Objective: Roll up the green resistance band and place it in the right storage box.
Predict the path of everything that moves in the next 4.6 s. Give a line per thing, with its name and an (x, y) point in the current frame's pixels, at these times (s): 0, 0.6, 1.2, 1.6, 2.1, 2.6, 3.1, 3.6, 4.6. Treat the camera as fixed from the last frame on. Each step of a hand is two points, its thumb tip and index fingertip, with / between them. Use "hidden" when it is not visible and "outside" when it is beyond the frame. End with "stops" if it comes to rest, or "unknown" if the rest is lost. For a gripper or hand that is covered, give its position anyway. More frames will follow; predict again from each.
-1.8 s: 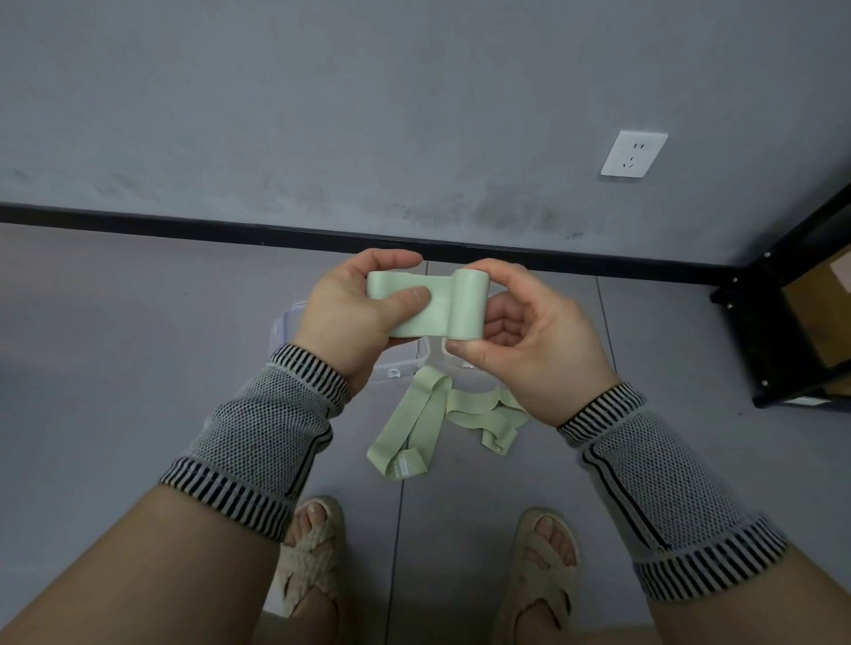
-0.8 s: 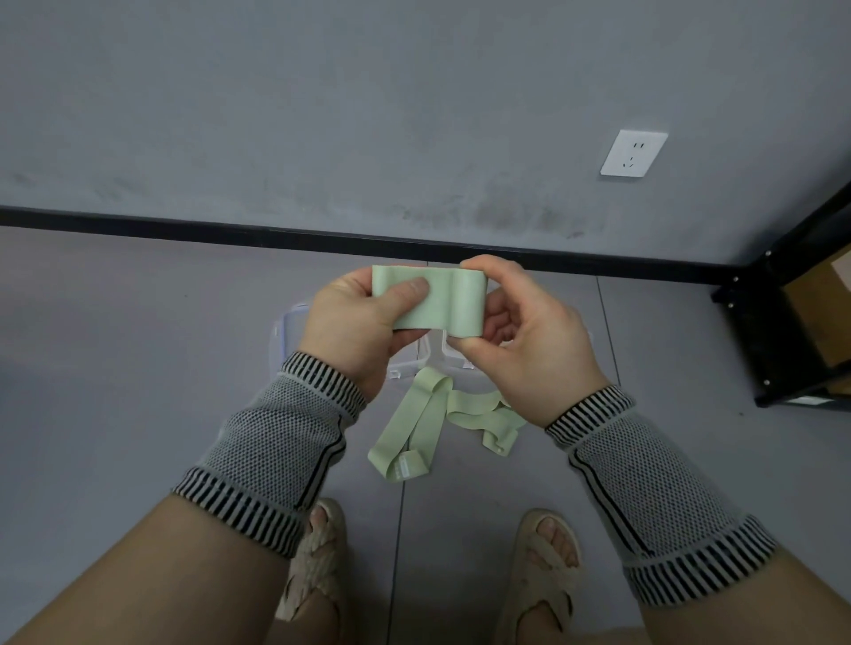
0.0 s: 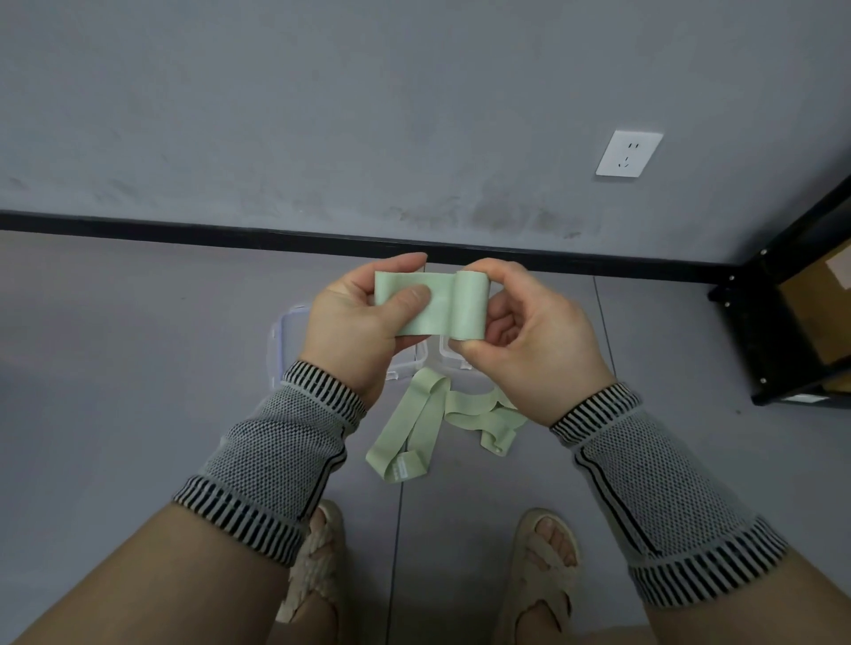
green resistance band: (443, 305) (453, 311) (448, 308) (458, 316) (452, 312) (458, 316) (453, 313) (457, 329) (463, 295)
left hand: (425, 291)/(427, 264) (450, 298)/(453, 278) (423, 289)/(440, 275) (451, 304)/(460, 283) (437, 300)/(451, 287) (447, 306)/(458, 291) (424, 304)/(442, 294) (454, 316)/(462, 303) (438, 307)/(446, 289)
right hand: (453, 339)/(454, 275) (440, 337)/(450, 252) (446, 342)/(456, 278) (442, 340)/(445, 270) (439, 346)/(446, 280) (447, 344)/(448, 282) (437, 354)/(448, 281) (439, 344)/(438, 276) (466, 305)/(472, 285)

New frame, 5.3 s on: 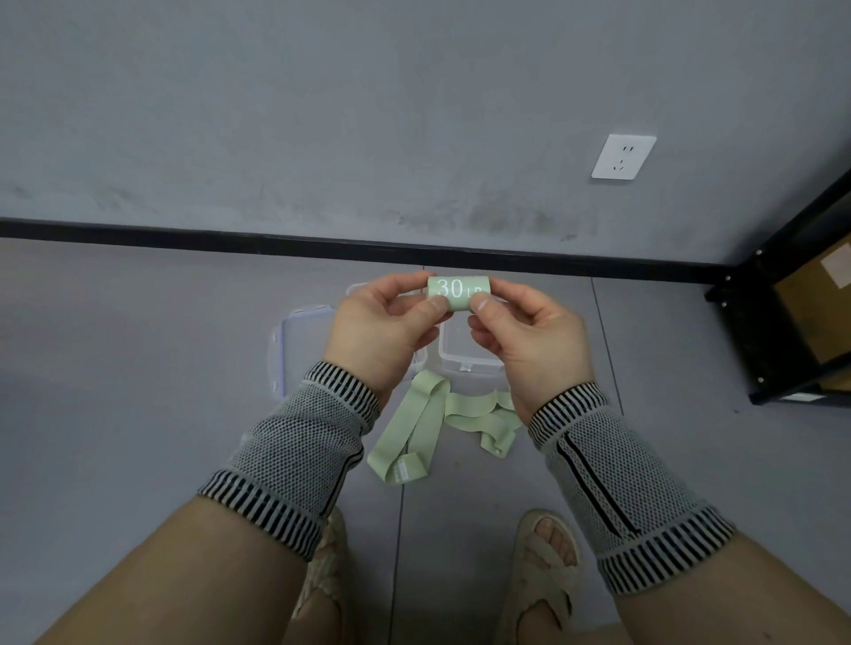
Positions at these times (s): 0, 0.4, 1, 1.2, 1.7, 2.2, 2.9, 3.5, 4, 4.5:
green resistance band: (457, 291) (463, 282) (467, 312) (472, 312) (468, 304) (458, 312) stops
left hand: (444, 299)/(439, 276) (447, 294)/(440, 273) (454, 308)/(452, 305) (442, 311)/(443, 299) (449, 313)/(448, 289) (444, 322)/(439, 297) stops
right hand: (474, 298)/(478, 279) (477, 289)/(483, 269) (474, 313)/(474, 310) (479, 312)/(480, 311) (475, 302)/(477, 301) (463, 310)/(466, 316) (465, 304)/(471, 309) (459, 313)/(466, 309) (459, 313)/(469, 312) (457, 333)/(458, 309)

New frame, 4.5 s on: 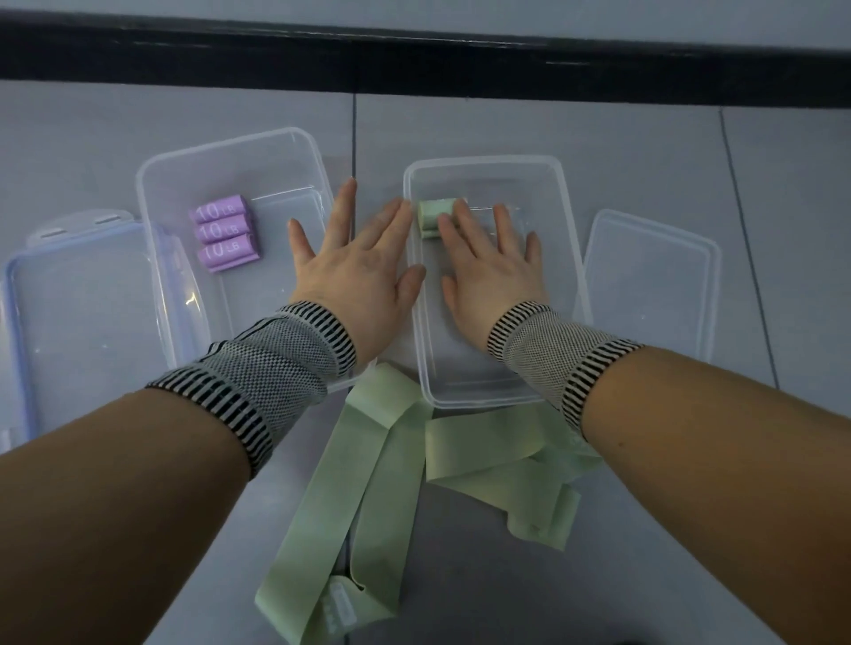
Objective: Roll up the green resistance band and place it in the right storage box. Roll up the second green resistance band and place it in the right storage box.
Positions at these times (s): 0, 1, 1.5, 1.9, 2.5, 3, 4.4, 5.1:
green resistance band: (511, 463) (511, 463) (511, 463) (516, 469) (514, 474) (385, 469) (409, 454) (408, 447)
left hand: (421, 258)/(406, 188) (433, 271)/(413, 202) (445, 468)/(428, 361) (426, 559)/(433, 477) (515, 466)/(501, 421) (279, 506)/(262, 450) (445, 541)/(442, 457) (447, 539)/(446, 468)
right hand: (447, 267)/(447, 209) (434, 275)/(458, 201) (495, 422)/(519, 325) (595, 511)/(595, 466) (541, 462)/(529, 441) (490, 497)/(482, 465) (500, 461)/(534, 412) (544, 457)/(559, 418)

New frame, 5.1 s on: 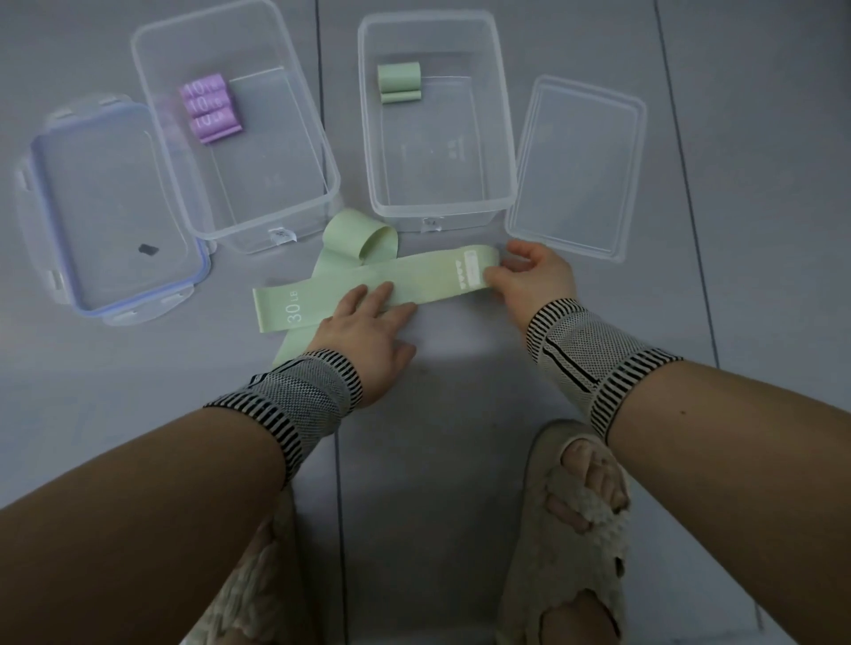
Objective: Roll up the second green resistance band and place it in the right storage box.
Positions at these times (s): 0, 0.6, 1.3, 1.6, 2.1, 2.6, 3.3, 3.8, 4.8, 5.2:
green resistance band: (379, 285) (399, 286) (418, 251) (367, 263) hidden hidden hidden hidden hidden hidden
left hand: (410, 341)/(409, 293) (407, 339)/(403, 285) (432, 258)/(418, 246) (377, 205)/(380, 220) unknown
right hand: (487, 274)/(502, 248) (504, 278)/(506, 270) (441, 231)/(428, 234) (398, 201)/(411, 175) unknown

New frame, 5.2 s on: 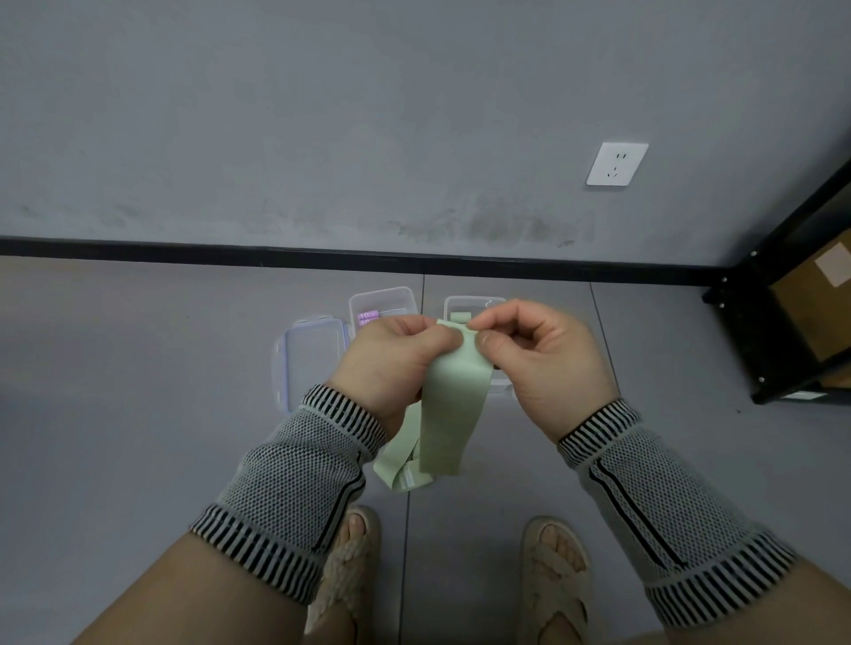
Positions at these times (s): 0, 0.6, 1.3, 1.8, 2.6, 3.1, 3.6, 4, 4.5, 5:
green resistance band: (453, 394) (452, 380) (451, 388) (457, 401) (463, 399) (468, 384) (466, 383) (453, 380) (453, 381) (458, 372)
left hand: (465, 336)/(468, 342) (456, 342)/(465, 347) (453, 329)/(463, 346) (456, 324)/(460, 338) (459, 342)/(467, 328) (467, 340)/(466, 334) (462, 330)/(458, 325) (455, 333)/(454, 322) (461, 324)/(461, 318) (450, 327)/(454, 311)
right hand: (477, 336)/(468, 329) (475, 335)/(458, 335) (473, 334)/(456, 331) (473, 313)/(460, 333) (465, 338)/(474, 327) (472, 340)/(483, 329) (467, 337)/(477, 321) (474, 317)/(470, 320) (474, 322)/(482, 315) (471, 320)/(475, 301)

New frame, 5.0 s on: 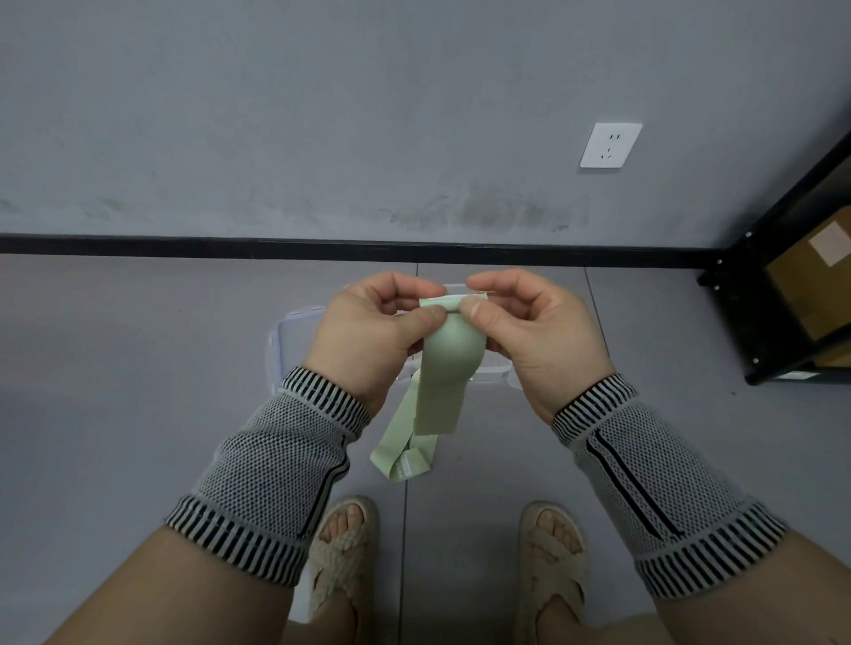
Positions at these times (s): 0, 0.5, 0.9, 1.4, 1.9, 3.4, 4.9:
green resistance band: (449, 360) (462, 356) (436, 352) (437, 337) (439, 330) (450, 330) (446, 336)
left hand: (441, 314)/(444, 299) (452, 307)/(452, 303) (436, 307)/(453, 289) (441, 317)/(433, 317) (485, 353)/(457, 288) (485, 365)/(465, 285) (438, 309)/(422, 333)
right hand: (461, 307)/(466, 287) (468, 308)/(474, 295) (455, 325)/(458, 325) (467, 318)/(469, 317) (455, 322)/(469, 323) (464, 324)/(467, 322) (464, 328)/(475, 320)

